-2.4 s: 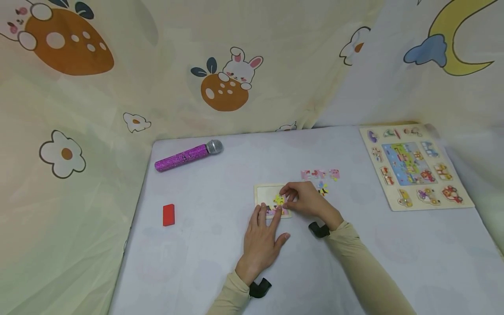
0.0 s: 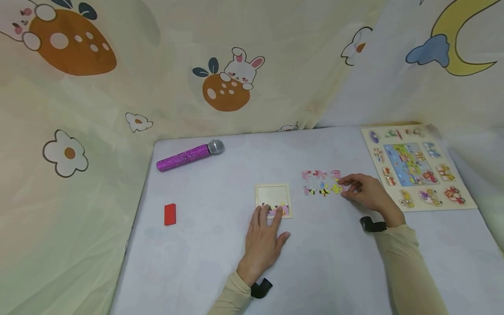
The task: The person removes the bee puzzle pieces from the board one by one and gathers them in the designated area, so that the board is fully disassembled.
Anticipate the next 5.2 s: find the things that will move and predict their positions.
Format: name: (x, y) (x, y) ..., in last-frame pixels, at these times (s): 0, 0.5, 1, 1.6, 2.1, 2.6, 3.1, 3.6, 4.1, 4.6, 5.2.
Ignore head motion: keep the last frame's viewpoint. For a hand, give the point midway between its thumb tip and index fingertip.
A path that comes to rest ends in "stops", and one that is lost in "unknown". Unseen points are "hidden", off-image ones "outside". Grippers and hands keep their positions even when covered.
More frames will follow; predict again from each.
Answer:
pink corner puzzle piece with bee stripes: (263, 209) (263, 209) (263, 209) (263, 209) (263, 210) (263, 210) (263, 211) (282, 199) (315, 197) (315, 204) (314, 204)
left hand: (287, 222) (288, 226) (290, 228) stops
right hand: (344, 190) (331, 187) (282, 197) (266, 206) (266, 208) (264, 211) (264, 212) (285, 198) (318, 197) (318, 205) (316, 205)

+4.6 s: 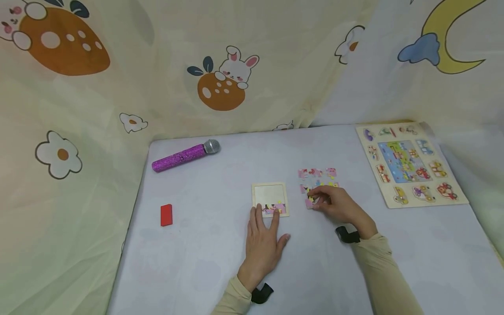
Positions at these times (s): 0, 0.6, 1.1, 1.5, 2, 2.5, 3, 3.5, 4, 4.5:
right hand: (314, 203) (312, 203) (310, 201) (289, 201) (274, 207) (272, 213) stops

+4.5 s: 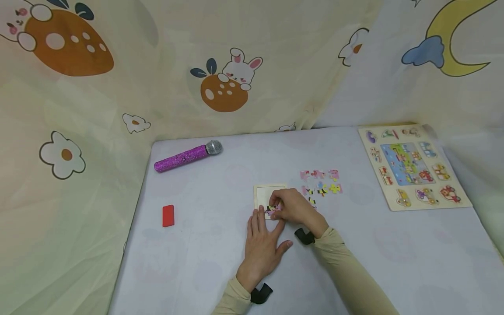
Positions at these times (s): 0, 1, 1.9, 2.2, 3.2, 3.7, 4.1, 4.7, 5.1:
pink edge puzzle piece with bee legs: (274, 208) (285, 205) (327, 201) stops
right hand: (273, 214) (287, 206) (327, 204) (331, 207) (329, 204) (295, 207) (286, 211) stops

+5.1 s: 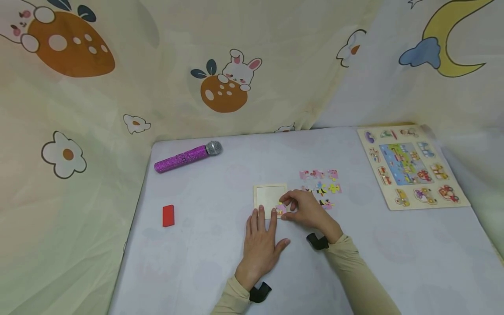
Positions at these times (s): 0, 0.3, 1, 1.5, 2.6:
pink corner puzzle piece with orange spot: (281, 209) (282, 209) (303, 201) (337, 200) (340, 202)
right hand: (284, 211) (285, 211) (306, 202) (337, 200) (344, 202)

